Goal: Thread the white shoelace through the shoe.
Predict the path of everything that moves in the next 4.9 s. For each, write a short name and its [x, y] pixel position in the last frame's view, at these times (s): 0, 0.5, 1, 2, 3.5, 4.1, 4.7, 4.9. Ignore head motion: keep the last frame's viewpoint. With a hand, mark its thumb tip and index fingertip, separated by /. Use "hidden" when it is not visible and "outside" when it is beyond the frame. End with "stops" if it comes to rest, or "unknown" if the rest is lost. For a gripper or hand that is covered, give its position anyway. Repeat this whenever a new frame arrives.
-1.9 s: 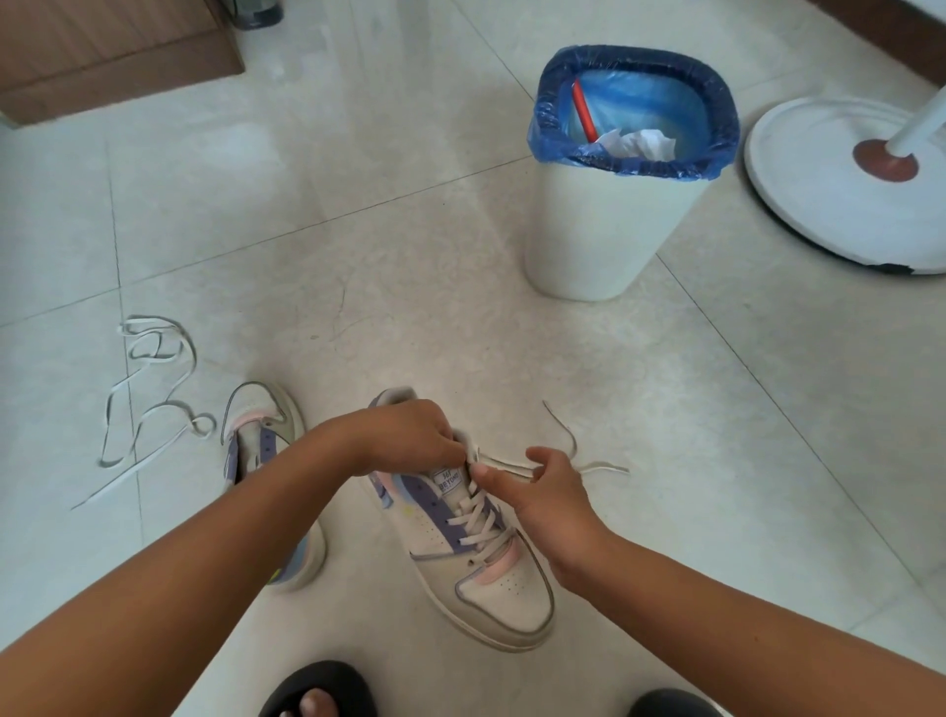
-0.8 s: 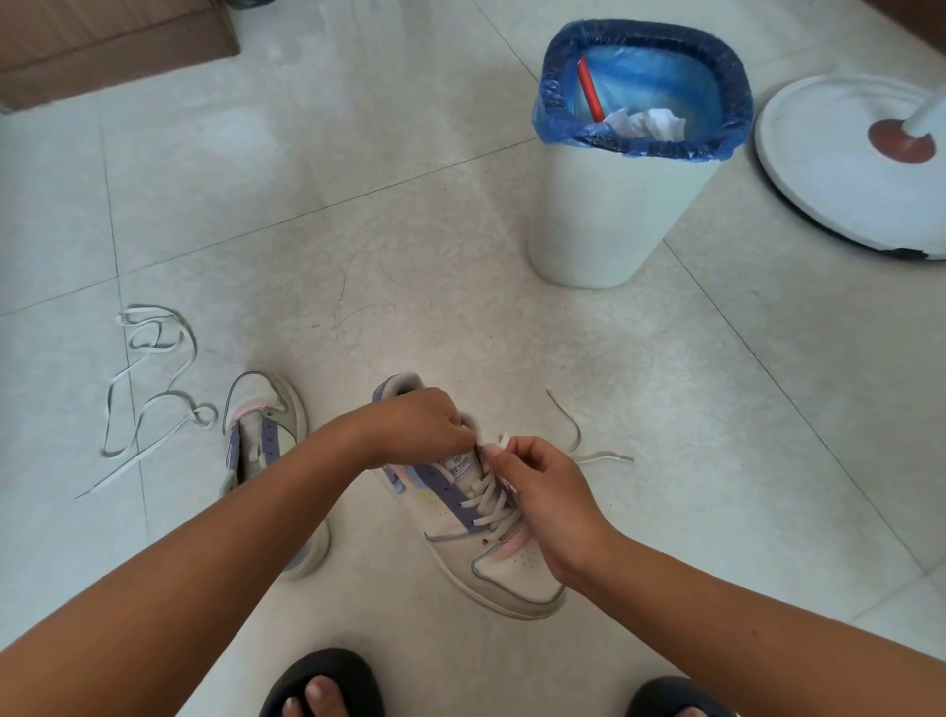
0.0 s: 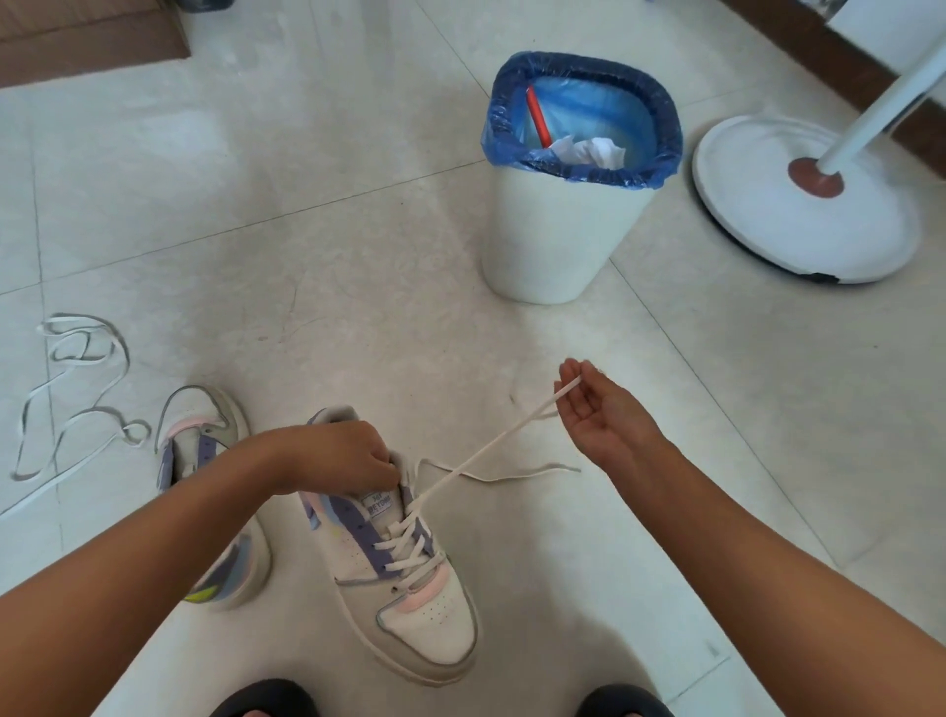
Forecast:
white sneaker with purple and pink trim: [396, 553] [350, 553] [333, 561] [459, 528] [465, 504] [443, 484] [468, 503] [451, 489]
white shoelace: [429, 500] [409, 486] [405, 491] [459, 493] [464, 469] [453, 458] [468, 469] [463, 463]
left hand: [391, 473]/[366, 491] [352, 481]/[323, 489] [346, 485]/[320, 504] [445, 424]/[430, 453] [427, 407]/[413, 439] [413, 405]/[405, 432] [413, 423]/[412, 444] [407, 423]/[407, 445]
right hand: [583, 364]/[580, 362] [665, 343]/[665, 339] [689, 324]/[700, 316] [466, 437]/[471, 444] [466, 421]/[469, 432] [457, 412]/[456, 423] [450, 442]/[441, 448] [450, 440]/[434, 440]

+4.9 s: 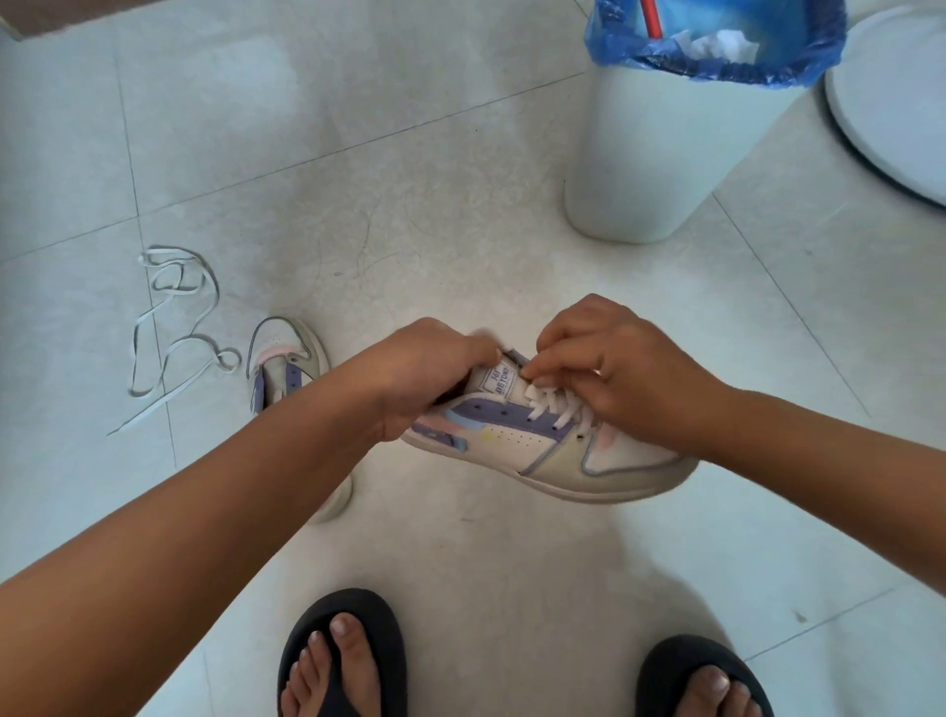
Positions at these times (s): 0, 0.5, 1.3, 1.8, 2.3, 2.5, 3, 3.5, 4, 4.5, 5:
white sneaker with purple and pink trim: [538, 429] [512, 423] [516, 317] [529, 281] [475, 256] [506, 269] [474, 428] [519, 440] [474, 418] stops
white shoelace: [556, 402] [541, 396] [510, 317] [521, 294] [479, 288] [509, 288] [475, 401] [502, 398] [488, 390] stops
left hand: [494, 358]/[492, 381] [486, 356]/[492, 378] [468, 321]/[480, 318] [483, 322]/[497, 305] [438, 303]/[444, 286] [465, 319]/[472, 297] [478, 441]/[481, 424] [491, 470]/[459, 449] [446, 454]/[441, 474] [445, 454]/[443, 482] [446, 454]/[445, 486]
right hand: [541, 378]/[525, 377] [531, 404]/[527, 367] [547, 529]/[557, 534] [518, 332]/[528, 355] [569, 450]/[589, 447] [537, 345]/[541, 336] [495, 403]/[509, 422] [508, 400]/[509, 404] [626, 370]/[620, 357] [795, 372]/[779, 371] [819, 359]/[824, 364]

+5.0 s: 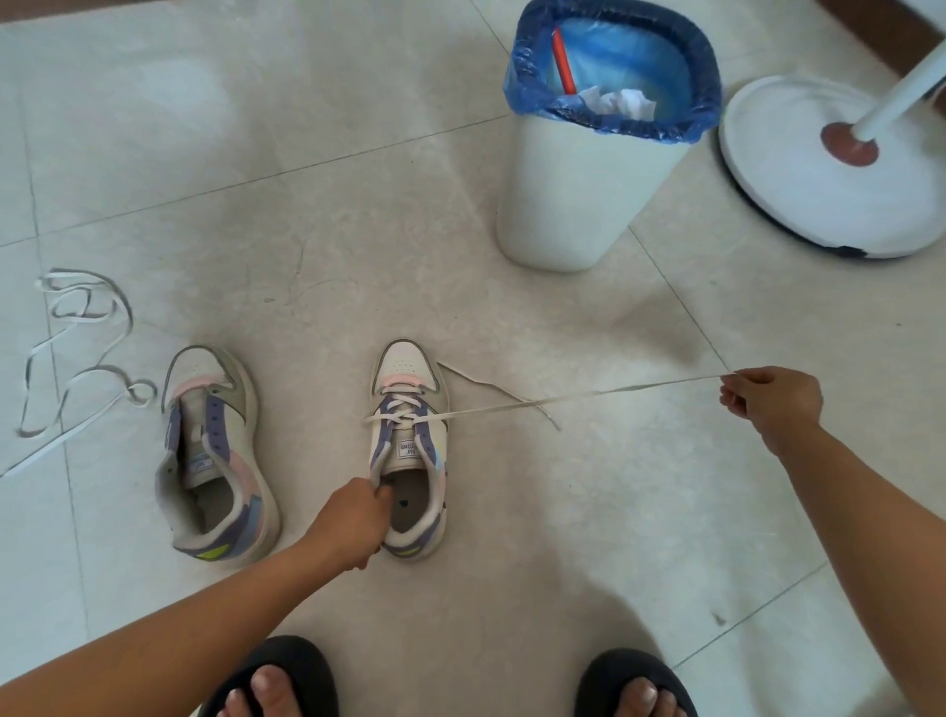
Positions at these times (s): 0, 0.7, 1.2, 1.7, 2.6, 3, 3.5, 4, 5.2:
white sneaker with purple and pink trim: [409, 448] [414, 447] [413, 448] [415, 447] [421, 439] [440, 421] [443, 416] [462, 417] [490, 412]
white shoelace: [432, 417] [426, 413] [423, 414] [421, 413] [414, 408] [439, 397] [442, 393] [461, 388] [473, 377]
left hand: [382, 483]/[381, 517] [415, 439]/[420, 432] [418, 435]/[424, 425] [422, 432]/[426, 422] [357, 391]/[363, 408] [363, 579]/[348, 607] [385, 502]/[381, 499] [447, 392]/[421, 401] [163, 228]/[177, 235]
right hand: [723, 378]/[728, 382] [438, 420]/[443, 413] [431, 420]/[433, 415] [430, 432]/[436, 427] [438, 451]/[462, 436] [450, 431]/[479, 420] [446, 412]/[467, 399] [465, 420]/[490, 410] [505, 419]/[524, 415]

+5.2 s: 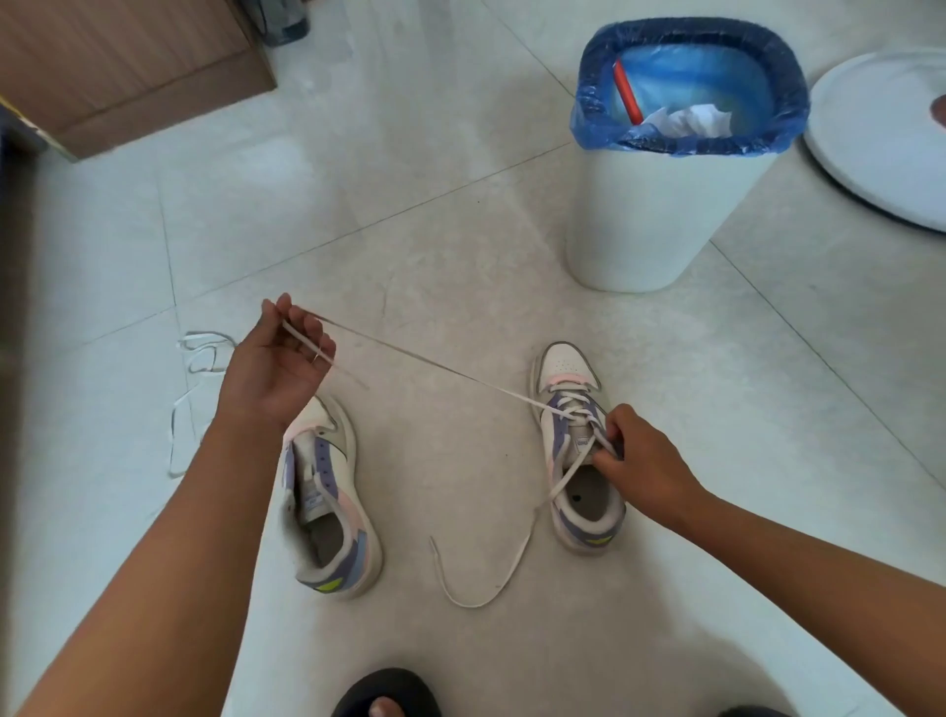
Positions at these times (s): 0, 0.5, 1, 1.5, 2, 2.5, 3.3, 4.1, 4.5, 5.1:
white sneaker with purple and pink trim: [576, 444] [572, 444] [572, 442] [573, 443] [573, 445] [556, 437] [539, 431] stops
white shoelace: [559, 409] [558, 410] [557, 408] [559, 407] [556, 407] [553, 412] [538, 396] [536, 415] [539, 424] [541, 417]
left hand: [279, 295]/[291, 301] [459, 379]/[469, 378] [538, 420]/[525, 403] [547, 418]/[540, 400] [561, 419]/[553, 408] [532, 450]/[519, 467] [521, 449]/[506, 457] [524, 451]/[511, 476] [512, 431]/[515, 460] [474, 458]/[471, 475]
right hand: [592, 450]/[614, 446] [580, 446]/[582, 433] [567, 442]/[566, 433] [565, 441]/[564, 432] [565, 430]/[568, 428] [639, 524]/[603, 511] [553, 429]/[545, 410] [545, 491]/[553, 504] [578, 451]/[578, 464] [630, 459]/[641, 468]

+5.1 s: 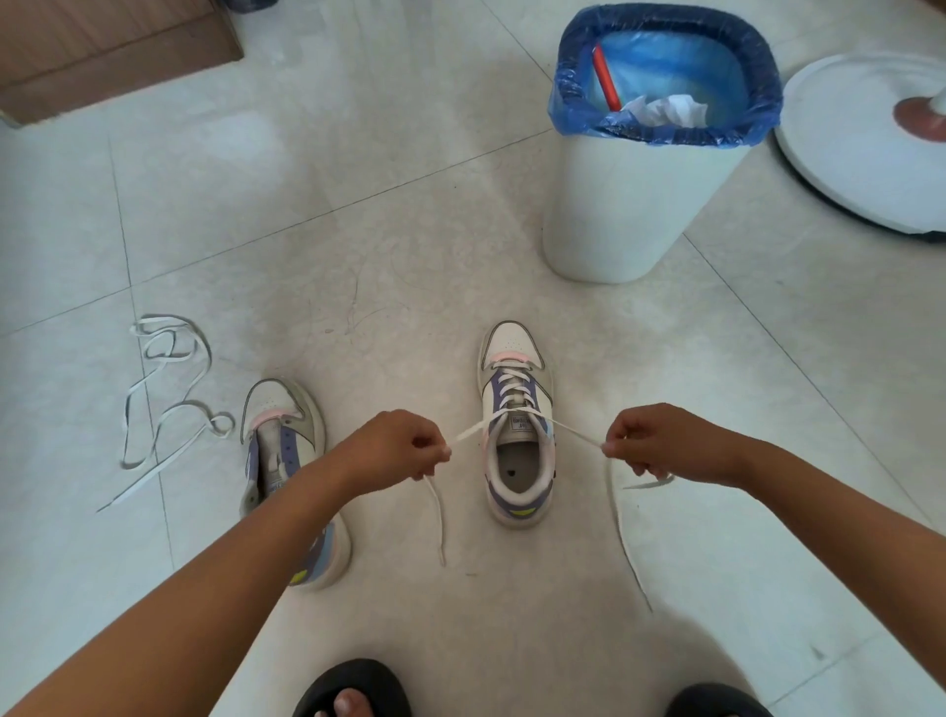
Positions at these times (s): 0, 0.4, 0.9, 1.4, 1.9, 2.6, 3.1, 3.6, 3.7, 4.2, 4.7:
left hand: [447, 448]/[443, 465] [461, 378]/[465, 405] [411, 351]/[414, 374] [230, 311]/[238, 299] [464, 404]/[460, 405] [494, 413]/[494, 423] [497, 450]/[483, 465] [488, 442]/[477, 456] [489, 442]/[477, 456] [487, 446]/[478, 457] [481, 445]/[470, 463]
right hand: [602, 448]/[612, 458] [526, 405]/[547, 412] [529, 402]/[539, 406] [541, 400]/[551, 410] [517, 420]/[517, 416] [503, 420]/[506, 415] [542, 465]/[527, 459] [626, 621]/[616, 582] [533, 484]/[532, 461] [512, 444]/[515, 443] [551, 410]/[554, 414]

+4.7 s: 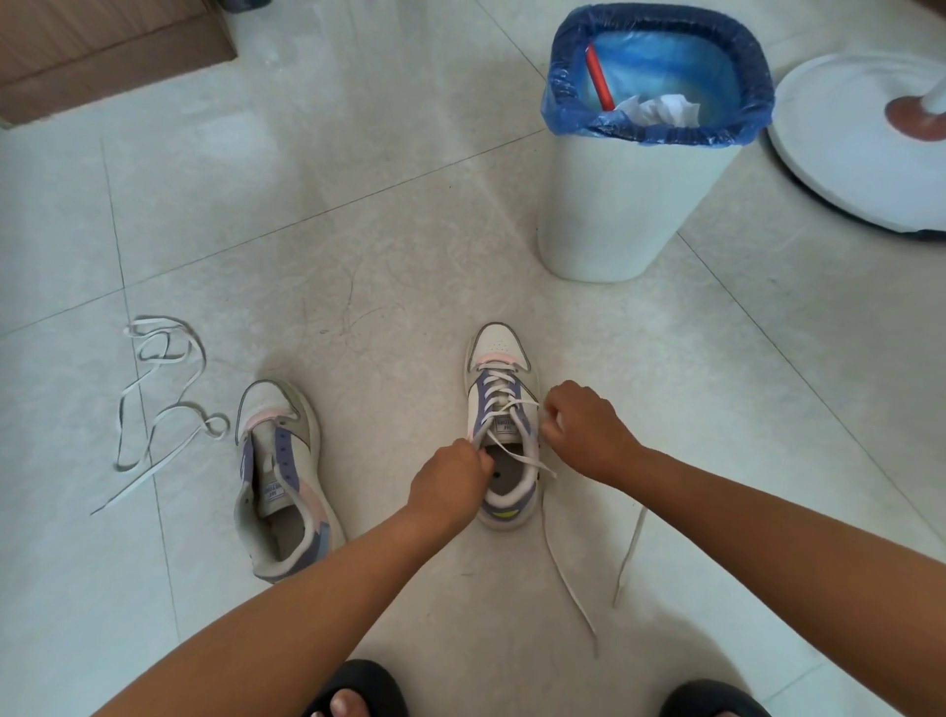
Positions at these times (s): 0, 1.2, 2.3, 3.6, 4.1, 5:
white sneaker with purple and pink trim: [501, 423] [464, 424] [465, 425] [475, 425] [477, 420] [480, 418]
white shoelace: [506, 402] [469, 402] [471, 399] [468, 411] [477, 400] [479, 407]
left hand: [476, 445]/[465, 462] [444, 421]/[427, 415] [473, 420]/[474, 417] [384, 449]/[381, 453] [476, 434]/[466, 426] [466, 522]/[445, 531]
right hand: [546, 409]/[549, 413] [764, 420]/[770, 429] [494, 392]/[488, 396] [501, 428]/[519, 422] [495, 431]/[518, 423] [489, 418]/[502, 406]

